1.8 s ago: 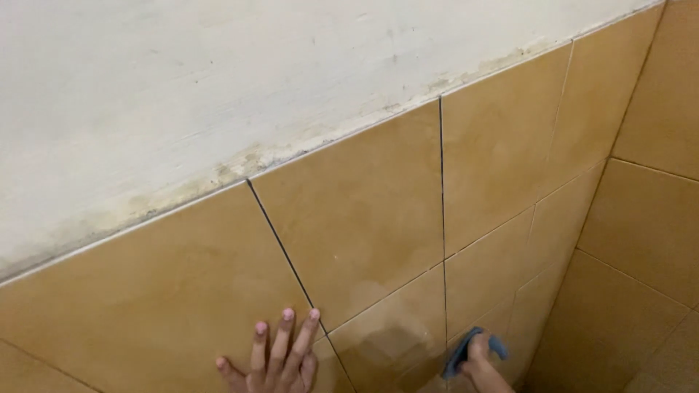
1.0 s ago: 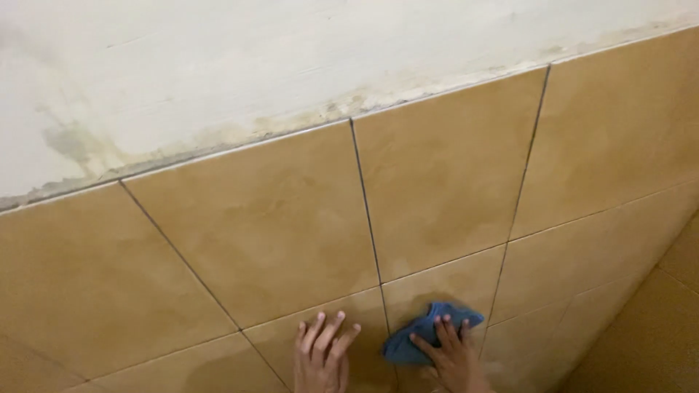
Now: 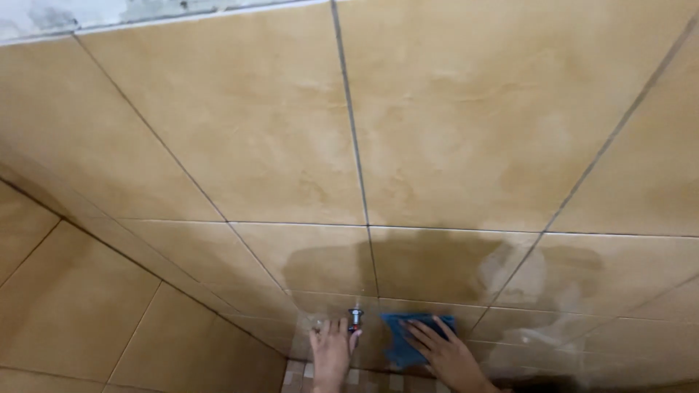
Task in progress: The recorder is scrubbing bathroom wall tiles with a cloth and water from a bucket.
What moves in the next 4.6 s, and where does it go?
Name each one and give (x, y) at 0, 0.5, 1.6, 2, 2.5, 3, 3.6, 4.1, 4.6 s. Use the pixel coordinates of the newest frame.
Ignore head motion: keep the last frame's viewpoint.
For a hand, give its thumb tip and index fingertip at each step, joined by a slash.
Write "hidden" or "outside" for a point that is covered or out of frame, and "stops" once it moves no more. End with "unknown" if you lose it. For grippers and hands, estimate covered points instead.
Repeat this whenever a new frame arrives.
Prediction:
blue cleaning cloth: (413, 336) (395, 388) (379, 341) (371, 340) (371, 337) (348, 309) (310, 263) (289, 257) (59, 189)
left hand: (359, 332)/(344, 322) (385, 338)/(373, 347) (348, 341)/(361, 366) (339, 360)/(351, 373) (302, 350)/(335, 361) unknown
right hand: (423, 365)/(404, 333) (390, 369)/(391, 372) (370, 355)/(388, 337) (381, 365)/(373, 335) (367, 348)/(371, 341) (252, 354)/(235, 324) (495, 262)/(532, 231) (501, 269)/(530, 233) (499, 270)/(524, 235)

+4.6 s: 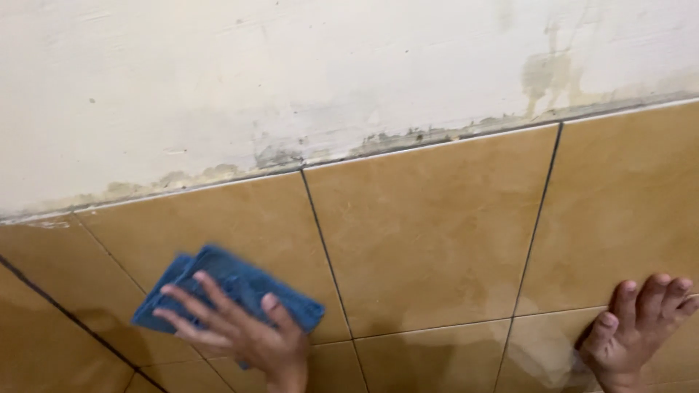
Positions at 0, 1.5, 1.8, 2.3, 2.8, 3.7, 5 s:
blue cleaning cloth: (227, 300) (244, 321) (461, 315) (355, 368) (267, 307) outside outside
left hand: (266, 295)/(205, 271) (293, 310)/(240, 284) (493, 338)/(503, 303) outside/(395, 368) (304, 289)/(235, 273) outside outside
right hand: (609, 313)/(630, 277) (628, 317)/(643, 285) (625, 320)/(641, 287) (626, 334)/(642, 299) outside outside outside

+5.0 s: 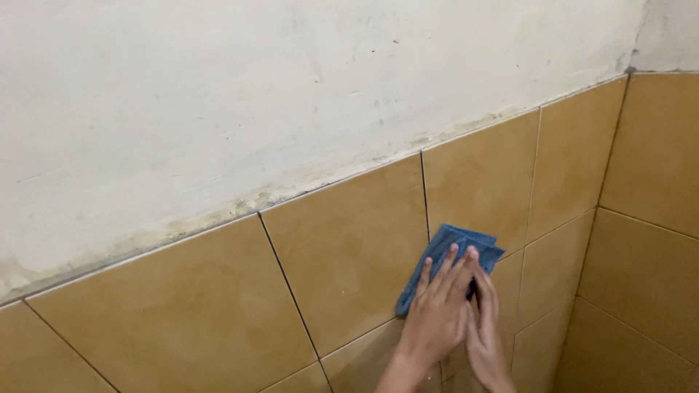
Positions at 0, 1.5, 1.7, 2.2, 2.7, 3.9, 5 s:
blue cleaning cloth: (450, 262) (416, 335) (488, 197) (372, 375) (372, 245) (160, 307) outside
left hand: (464, 301)/(469, 256) (297, 351)/(299, 319) (295, 350)/(296, 320) (290, 351)/(292, 321) outside unknown
right hand: (469, 302)/(478, 270) (401, 367)/(400, 333) (460, 224)/(489, 185) outside/(348, 382) (344, 296)/(349, 244) (132, 376)/(126, 315) outside

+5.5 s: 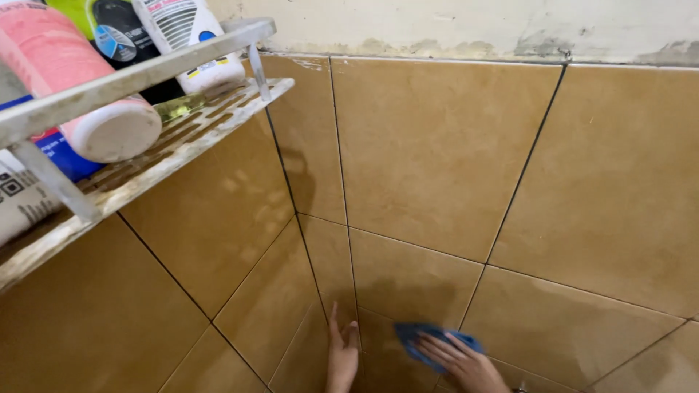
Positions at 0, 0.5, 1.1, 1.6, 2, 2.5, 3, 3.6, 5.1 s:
blue cleaning cloth: (435, 345) (516, 208) (375, 314) (513, 342) outside outside outside outside outside
left hand: (353, 322)/(333, 303) (350, 324)/(333, 302) (341, 350)/(323, 329) (384, 363)/(367, 340) (399, 343)/(373, 319) (409, 360)/(384, 327) (424, 385)/(409, 350) outside/(417, 368) outside
right hand: (439, 367)/(414, 341) (477, 246)/(473, 201) (387, 334)/(361, 313) (525, 373)/(495, 335) (609, 272)/(675, 233) outside outside outside outside

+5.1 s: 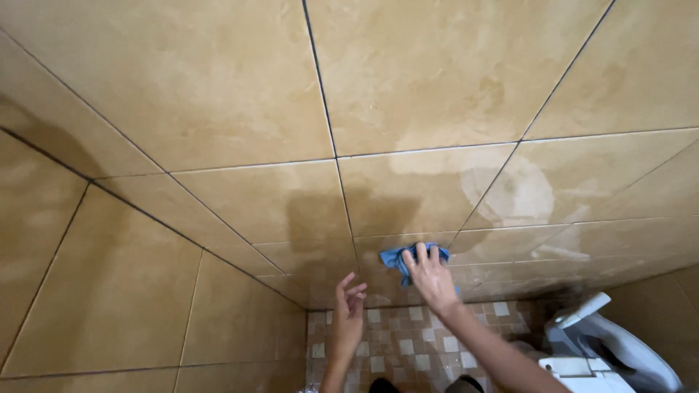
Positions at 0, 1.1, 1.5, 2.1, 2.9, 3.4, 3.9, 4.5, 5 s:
blue cleaning cloth: (413, 260) (294, 296) (243, 219) (351, 140) (456, 42) (236, 115) (425, 39) (521, 99) (322, 123)
left hand: (360, 296)/(353, 275) (280, 320)/(291, 295) (269, 218)/(249, 201) (382, 153)/(391, 121) (497, 52)/outside (299, 109)/(246, 71) (489, 15)/outside (549, 135)/(595, 90) (363, 87)/(289, 83)
right hand: (417, 266)/(410, 251) (366, 249)/(350, 221) (530, 82)/(541, 39) (520, 96)/(530, 53) (515, 107)/(529, 68) outside outside outside outside

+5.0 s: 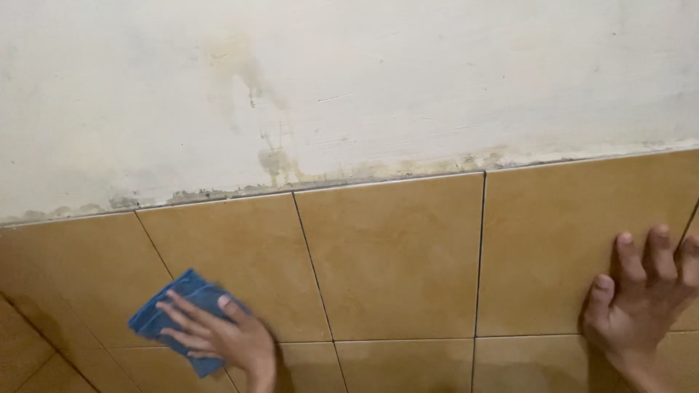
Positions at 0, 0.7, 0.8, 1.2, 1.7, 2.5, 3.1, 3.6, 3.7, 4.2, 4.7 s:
blue cleaning cloth: (188, 320) (432, 342) (376, 353) (261, 325) (514, 270) (397, 269) (175, 366) (417, 291) (391, 285) (192, 389) (372, 327)
left hand: (226, 295)/(175, 292) (451, 377)/(480, 352) (404, 384)/(423, 358) (315, 315)/(268, 293) (563, 301)/(564, 258) (245, 348)/(256, 314) (83, 360)/(68, 342) (122, 363)/(103, 341) (126, 363)/(107, 341) (128, 359)/(109, 338) (126, 362)/(102, 342)
right hand: (600, 271)/(620, 231) (604, 269)/(623, 229) (600, 268)/(619, 228) (599, 268)/(619, 228) (611, 267)/(631, 227) (342, 285)/(411, 243) (186, 387)/(143, 363) (380, 301)/(444, 287) (354, 285)/(418, 282) outside/(160, 389) (340, 350)/(368, 317)

